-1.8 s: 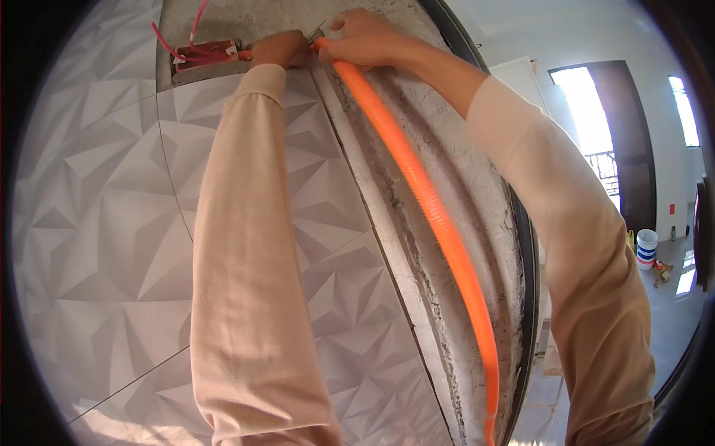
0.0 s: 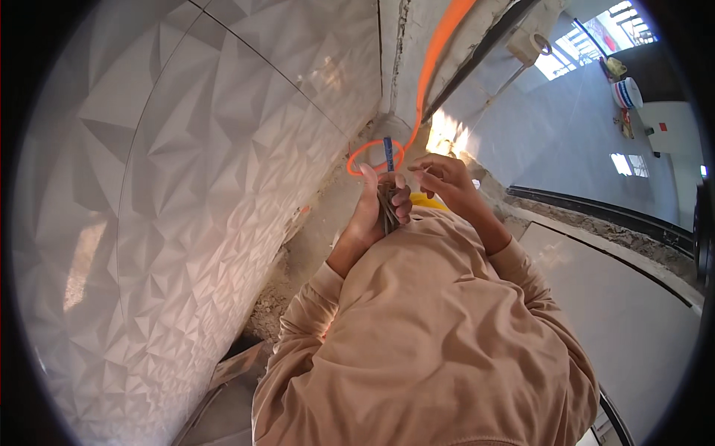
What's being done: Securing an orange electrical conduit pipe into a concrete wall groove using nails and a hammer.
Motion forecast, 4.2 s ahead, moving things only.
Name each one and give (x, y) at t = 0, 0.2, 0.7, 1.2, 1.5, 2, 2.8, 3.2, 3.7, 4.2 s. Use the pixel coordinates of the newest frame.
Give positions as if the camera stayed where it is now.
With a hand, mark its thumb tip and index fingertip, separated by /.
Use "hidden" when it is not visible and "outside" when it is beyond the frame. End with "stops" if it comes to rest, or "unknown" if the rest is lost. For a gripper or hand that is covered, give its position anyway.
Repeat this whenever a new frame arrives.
claw hammer with blue grip: (389, 156) (389, 156) (389, 156) (405, 170) (410, 174) (463, 161) (585, 141) hidden hidden hidden
bunch of steel nails: (387, 207) (390, 215) (387, 213) (335, 199) (296, 170) hidden hidden hidden hidden hidden
single steel nail: hidden hidden (383, 190) (349, 182) (317, 153) hidden hidden hidden hidden hidden
left hand: (361, 164)/(395, 184) (353, 172)/(409, 195) (363, 163)/(398, 188) (352, 186)/(357, 186) (319, 158)/(324, 159) unknown
right hand: (417, 174)/(411, 172) (406, 185)/(400, 175) (389, 168)/(387, 167) (370, 177)/(368, 174) (399, 201)/(395, 195) (432, 192)/(434, 190) (583, 148)/(577, 149) unknown

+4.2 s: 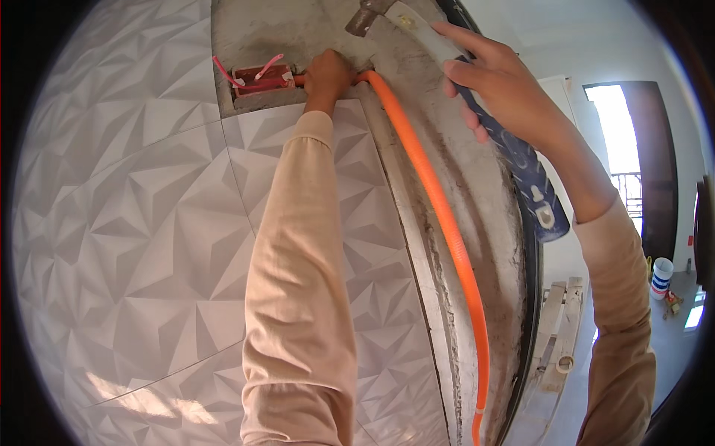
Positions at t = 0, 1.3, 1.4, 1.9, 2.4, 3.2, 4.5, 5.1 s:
orange corrugated conduit pipe: (454, 236) (450, 239) (452, 241) (454, 243) (455, 243) (448, 245) (442, 248) (432, 251)
claw hammer with blue grip: (475, 98) (432, 88) (434, 82) (425, 61) (426, 73) (432, 63) (426, 76) (417, 60)
right hand: (450, 67)/(434, 31) (392, 43)/(386, 15) (387, 35)/(385, 10) (386, 18)/(388, 19) (389, 29)/(387, 24) (376, 32)/(389, 38) (390, 46)/(392, 50) (382, 25)/(387, 28)

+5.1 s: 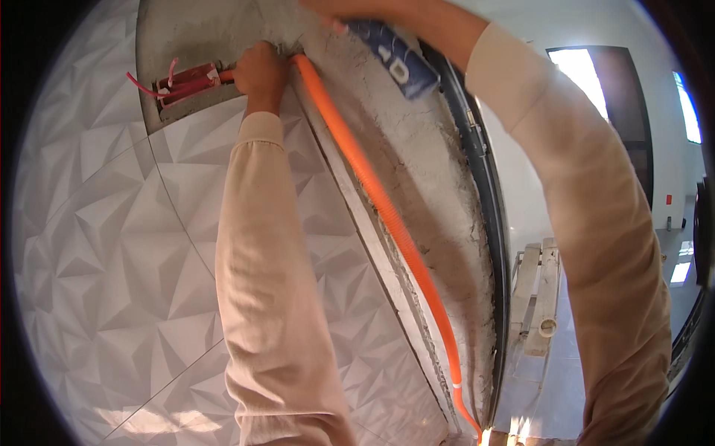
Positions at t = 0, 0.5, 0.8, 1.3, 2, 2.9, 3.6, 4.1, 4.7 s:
orange corrugated conduit pipe: (395, 229) (401, 230) (410, 231) (399, 251) (417, 279) stops
claw hammer with blue grip: (360, 27) (372, 23) (377, 45) (664, 131) hidden hidden outside hidden hidden
bunch of steel nails: hidden hidden hidden hidden hidden hidden outside outside (417, 425)
left hand: (301, 53)/(275, 52) (302, 53)/(277, 51) (307, 50)/(281, 49) (256, 45)/(251, 64) outside outside (412, 444)/(424, 436) (409, 444)/(425, 433) (414, 411)/(420, 409)
right hand: outside outside (326, 26)/(318, 14) (623, 81)/(598, 69) outside outside outside/(443, 445) outside (476, 393)/(470, 374)

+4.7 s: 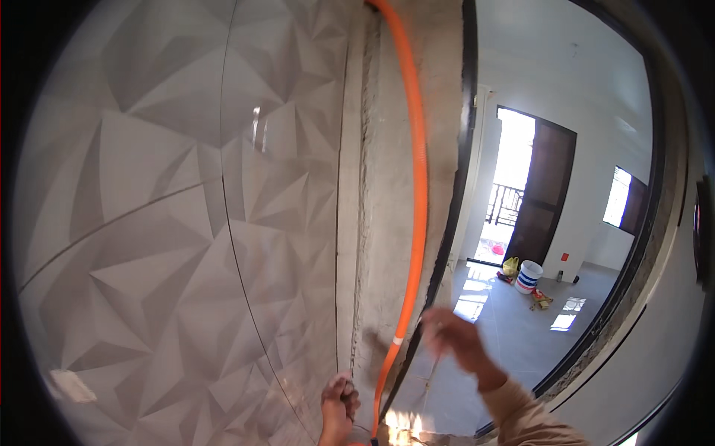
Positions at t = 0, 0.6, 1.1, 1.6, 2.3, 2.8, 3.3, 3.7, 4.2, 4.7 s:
orange corrugated conduit pipe: (420, 190) (374, 147) (360, 140) (367, 139) (369, 185) (372, 175) (373, 198) (375, 79) (368, 214) (363, 200)
bunch of steel nails: (345, 396) (363, 156) hidden hidden hidden hidden hidden hidden (361, 89) (358, 89)
single steel nail: hidden (393, 17) hidden hidden hidden (414, 7) (386, 23) (363, 53) (371, 67) (378, 80)
left hand: (340, 379)/(346, 377) (383, 162)/(364, 149) (360, 167)/(349, 142) (366, 168)/(363, 147) (367, 128)/(363, 98) (368, 105)/(368, 75) (373, 99)/(365, 89) (372, 96)/(362, 91) (372, 91)/(363, 82) (369, 88)/(364, 85)
right hand: (434, 336)/(423, 317) (378, 28)/(385, 17) (368, 40)/(371, 30) (367, 60)/(378, 44) (374, 68)/(373, 42) (390, 19)/(390, 23) (373, 28)/(377, 36) (361, 62)/(362, 54) (370, 70)/(375, 64) (424, 83)/(425, 71)

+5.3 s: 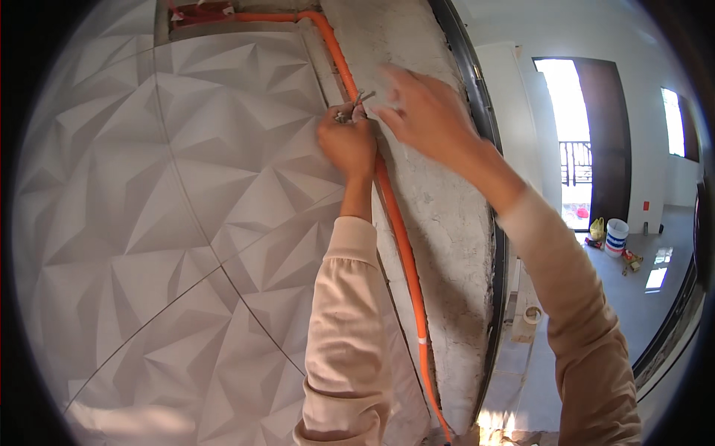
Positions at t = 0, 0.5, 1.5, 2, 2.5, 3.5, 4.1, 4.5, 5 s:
orange corrugated conduit pipe: (393, 212) (390, 204) (390, 177) (384, 186) (382, 197) (369, 212) (322, 285) (325, 255) (380, 217)
claw hammer with blue grip: hidden hidden hidden hidden hidden hidden outside (467, 445) (528, 412)
bunch of steel nails: (341, 116) hidden hidden hidden hidden hidden hidden hidden (311, 58)
single steel nail: (363, 98) (356, 2) (331, 21) (320, 30) (311, 46) (303, 47) (308, 48) (311, 49) (315, 50)
left hand: (357, 109)/(351, 109) (357, 98)/(334, 64) (343, 73)/(342, 67) (339, 66)/(333, 61) (330, 43)/(318, 46) (324, 53)/(315, 47) (255, 61)/(241, 59) (250, 62)/(240, 57) (324, 58)/(318, 50)
right hand: (381, 102)/(383, 79) outside (313, 20)/(313, 26) (317, 31)/(319, 26) (321, 40)/(323, 36) (574, 285)/(557, 291) outside outside (534, 416)/(530, 410)

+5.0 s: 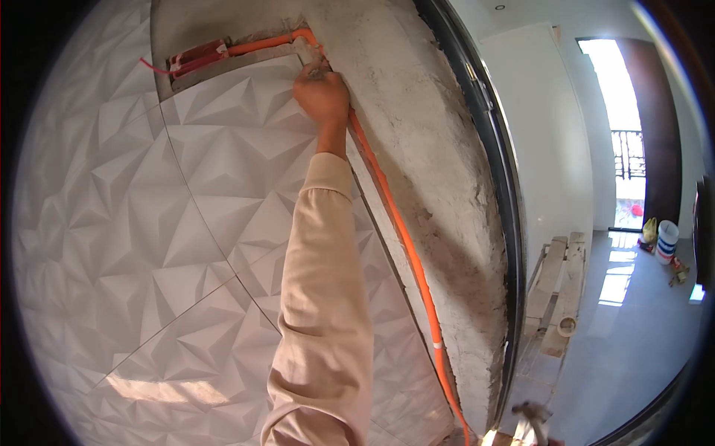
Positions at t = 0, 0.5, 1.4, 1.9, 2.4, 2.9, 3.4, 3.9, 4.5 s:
orange corrugated conduit pipe: (399, 223) (398, 212) (406, 209) (410, 213) stops
claw hammer with blue grip: (534, 435) (468, 173) (384, 122) (373, 131) (372, 131) (376, 125) (362, 138) (366, 130) (383, 128)
single steel nail: (318, 62) (319, 60) (334, 55) hidden hidden hidden hidden hidden hidden
left hand: (327, 69)/(322, 62) (327, 68)/(323, 61) (339, 62)/(335, 58) (341, 69)/(334, 55) (340, 69)/(333, 58) (341, 69)/(337, 62) stops
right hand: (537, 441)/(537, 433) (466, 192)/(474, 126) (337, 91)/(351, 21) (341, 82)/(346, 20) (352, 94)/(354, 43) (356, 109)/(354, 59) (339, 99)/(341, 45) (342, 97)/(344, 49) (353, 99)/(363, 45)

